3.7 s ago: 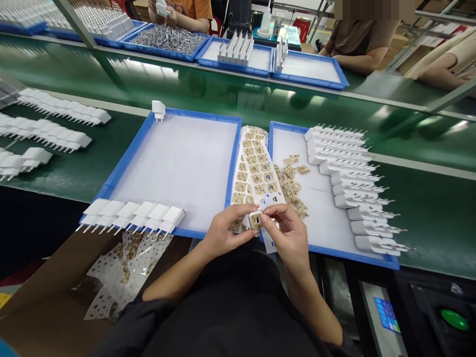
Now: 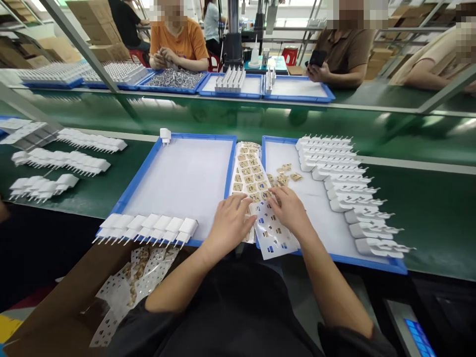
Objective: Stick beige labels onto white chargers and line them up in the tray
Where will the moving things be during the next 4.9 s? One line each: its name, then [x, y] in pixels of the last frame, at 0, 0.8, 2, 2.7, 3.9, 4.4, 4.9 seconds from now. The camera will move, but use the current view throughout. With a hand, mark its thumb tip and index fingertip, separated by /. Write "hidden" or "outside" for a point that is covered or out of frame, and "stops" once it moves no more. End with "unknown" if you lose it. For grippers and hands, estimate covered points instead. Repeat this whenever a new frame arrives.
sheet of beige labels: [262, 200] [265, 206] [271, 195] [279, 212] [256, 196] stops
beige label: hidden hidden hidden [315, 248] [266, 277] [253, 234] [252, 234]
left hand: [255, 216]/[254, 203] [269, 214]/[265, 189] [395, 260]/[393, 270] [308, 201]/[329, 206] [256, 254]/[256, 217] [249, 244]/[255, 221] [250, 243]/[256, 222]
right hand: [269, 199]/[266, 192] [272, 190]/[269, 195] [301, 249]/[301, 249] [309, 248]/[307, 252] [268, 263]/[268, 261] [260, 228]/[260, 230] [260, 228]/[260, 229]

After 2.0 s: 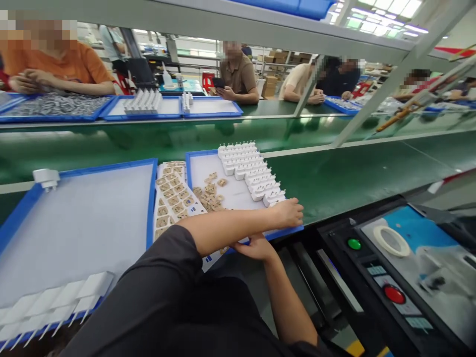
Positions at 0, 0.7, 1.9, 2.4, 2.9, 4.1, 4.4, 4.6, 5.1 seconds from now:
sheet of beige labels: [186, 206] [188, 221] [152, 215] stops
beige label: hidden [234, 238] [179, 293] [169, 254] stops
left hand: [293, 220]/[295, 228] [231, 199]/[248, 197] [175, 273]/[174, 234] [170, 265]/[169, 239] [172, 264]/[171, 239] [172, 262]/[164, 242] [174, 260]/[164, 242] [174, 258]/[165, 243] [175, 263]/[166, 244]
right hand: [229, 244]/[231, 244] [228, 241]/[230, 245] [178, 277]/[184, 274] [176, 244]/[176, 245] [177, 244]/[177, 245] [170, 253]/[170, 240] [171, 245]/[168, 243] [166, 248]/[169, 244] [171, 247]/[169, 244]

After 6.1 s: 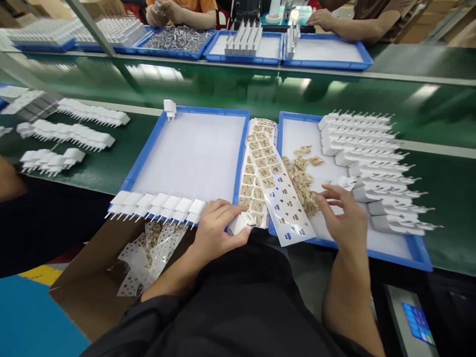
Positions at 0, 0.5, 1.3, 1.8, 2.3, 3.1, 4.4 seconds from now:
white charger: [240, 223] [209, 209] [207, 215] stops
sheet of beige labels: [277, 187] [277, 187] [278, 188] [279, 188] [283, 190] [293, 193] [282, 182]
beige label: hidden hidden hidden hidden [287, 185] [312, 196] [333, 196]
left hand: [244, 222]/[245, 208] [214, 204]/[212, 197] [272, 205]/[268, 186] [277, 208]/[275, 186] [276, 208]/[272, 179] [276, 207]/[274, 179] [298, 225]/[298, 203]
right hand: [318, 198]/[320, 191] [322, 199]/[317, 194] [273, 184]/[270, 175] [280, 184]/[276, 182] [284, 183]/[281, 182] [323, 198]/[320, 198] [351, 199]/[342, 199]

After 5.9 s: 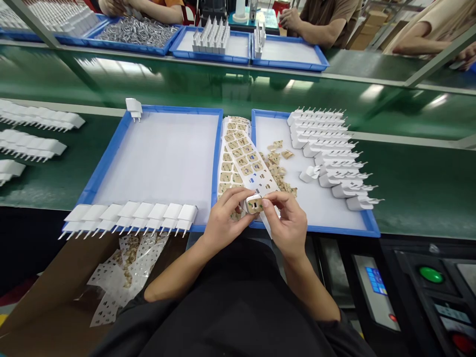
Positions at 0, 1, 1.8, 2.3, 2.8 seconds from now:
white charger: [252, 204] [249, 203] [249, 206] [237, 204] [103, 168]
beige label: [255, 205] [251, 204] [250, 207] [287, 192] hidden
left hand: [256, 211]/[256, 194] [253, 207]/[251, 195] [252, 209]/[252, 198] [244, 213]/[240, 194] [113, 171]/[97, 161]
right hand: [265, 201]/[264, 200] [263, 199]/[263, 192] [258, 204]/[256, 196] [295, 196]/[294, 192] unknown

